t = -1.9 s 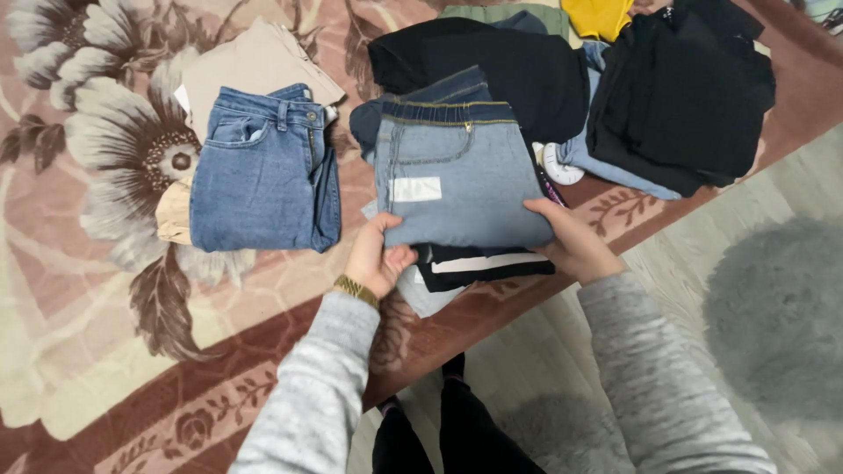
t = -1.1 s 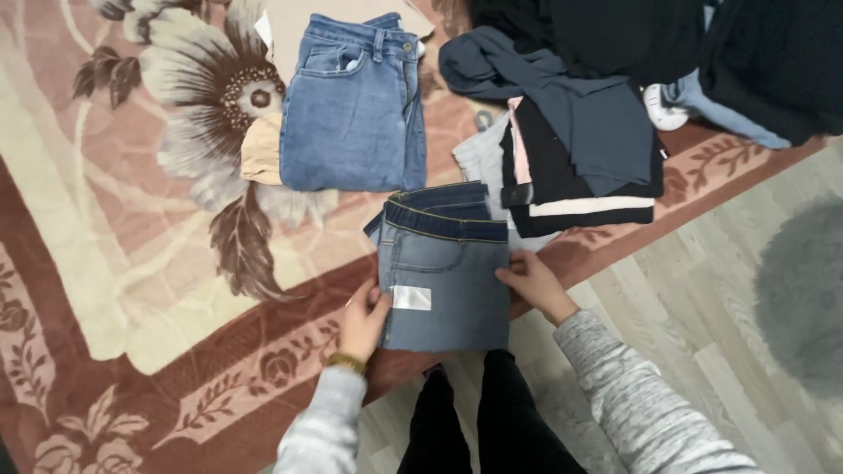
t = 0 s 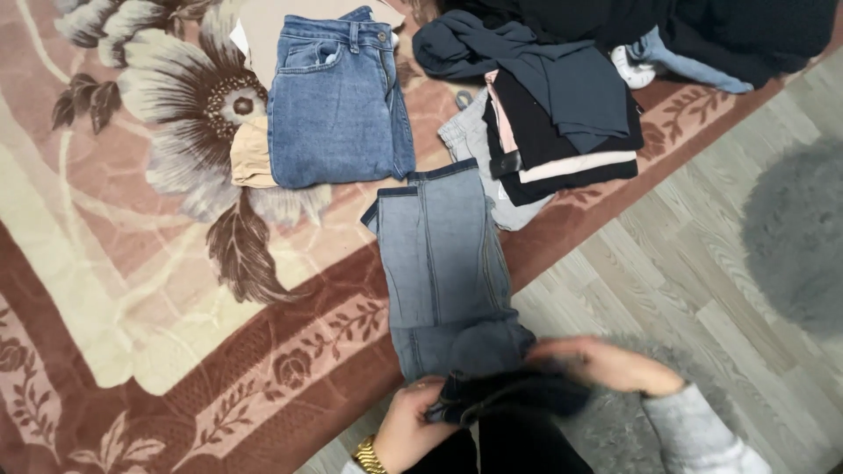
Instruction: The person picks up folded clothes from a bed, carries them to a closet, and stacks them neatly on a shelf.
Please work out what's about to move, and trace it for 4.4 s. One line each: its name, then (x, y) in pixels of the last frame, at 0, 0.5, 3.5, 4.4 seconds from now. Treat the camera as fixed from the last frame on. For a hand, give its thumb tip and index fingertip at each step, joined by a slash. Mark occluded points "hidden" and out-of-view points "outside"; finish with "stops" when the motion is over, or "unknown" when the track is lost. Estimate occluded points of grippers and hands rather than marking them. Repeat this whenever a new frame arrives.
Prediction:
left hand: (467, 416)/(466, 397) (485, 396)/(502, 353) (285, 184)/(291, 186) (263, 212)/(278, 222)
right hand: (563, 365)/(525, 361) (584, 417)/(539, 377) (760, 438)/(749, 410) (756, 412)/(754, 392)

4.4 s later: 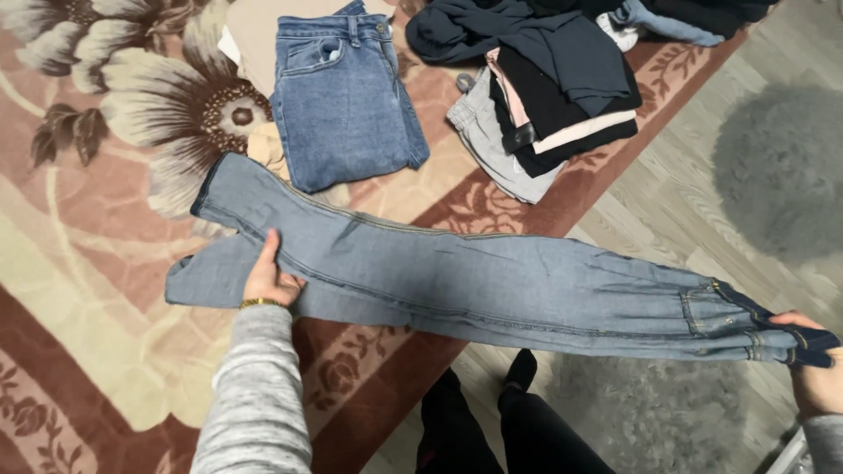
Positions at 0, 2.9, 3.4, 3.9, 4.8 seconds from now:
light blue jeans with dark elastic waistband: (487, 287) (569, 291) (572, 292) (583, 292) (443, 279)
left hand: (277, 229)/(291, 238) (476, 329)/(457, 314) (464, 300)/(461, 292) (520, 382)/(504, 312) (453, 330)/(451, 333)

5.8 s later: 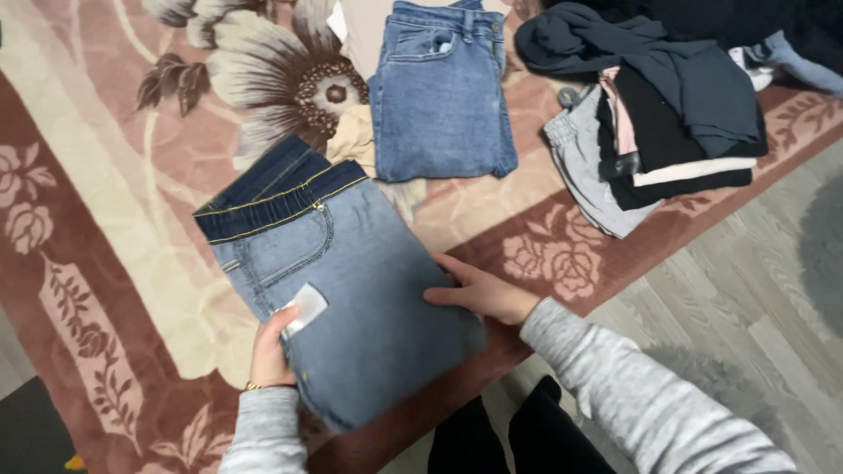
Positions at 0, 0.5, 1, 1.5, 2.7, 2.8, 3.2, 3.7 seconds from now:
light blue jeans with dark elastic waistband: (342, 287) (348, 287) (351, 271) stops
dark slate-blue pants: (665, 68) (665, 68) (665, 68) (665, 68) (547, 196) (550, 217) (518, 223) (529, 226)
left hand: (296, 307)/(303, 296) (311, 358)/(300, 349) (361, 294)/(348, 280) (453, 259)/(449, 247) (523, 309)/(525, 296) (517, 362)/(531, 352) (510, 333)/(526, 311) (546, 189)/(544, 187)
right hand: (427, 292)/(416, 255) (505, 244)/(498, 248) (675, 145)/(706, 115) (703, 127)/(705, 88) (569, 258)/(561, 265) (600, 207)/(568, 214) (520, 270)/(521, 265) (539, 347)/(549, 351)

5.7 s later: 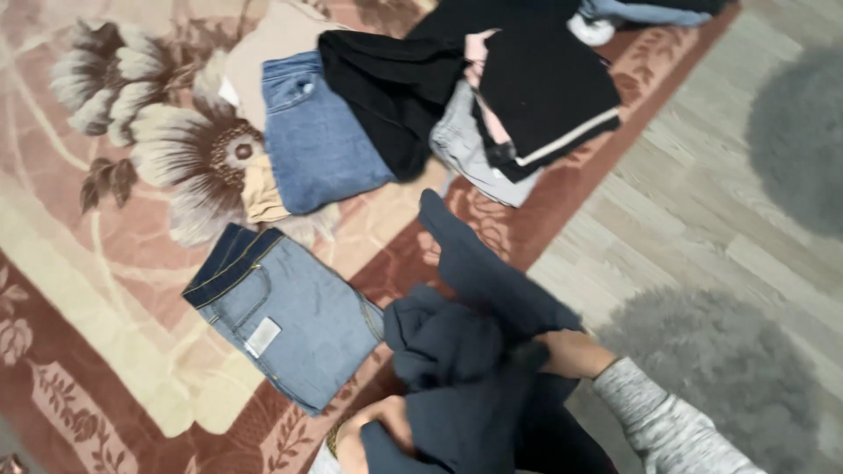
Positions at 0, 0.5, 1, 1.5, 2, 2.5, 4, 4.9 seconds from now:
dark slate-blue pants: (468, 355) outside outside outside outside outside outside outside
right hand: (531, 367)/(533, 356) outside/(618, 417) outside outside outside outside outside unknown

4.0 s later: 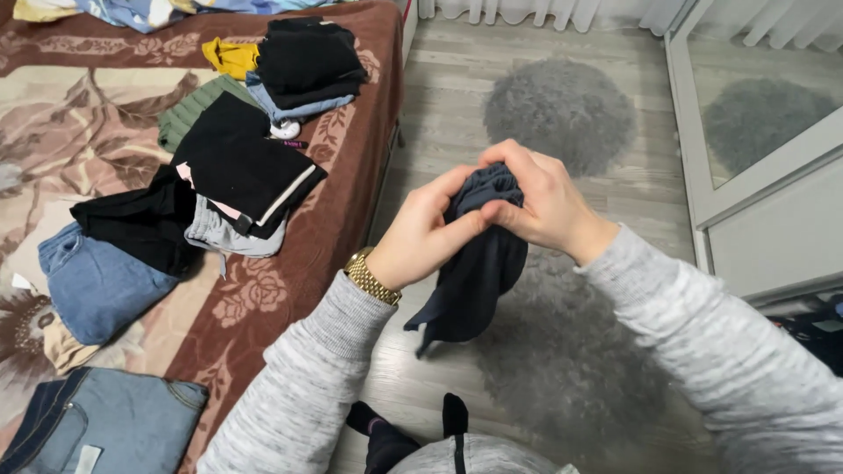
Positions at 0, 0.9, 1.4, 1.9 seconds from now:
dark slate-blue pants: (474, 263) (544, 180) (587, 262) (529, 185)
left hand: (490, 213)/(492, 175) (419, 317)/(399, 313) (456, 417)/(455, 401) (509, 370)/(476, 300)
right hand: (478, 221)/(477, 161) (667, 84)/(682, 58) unknown

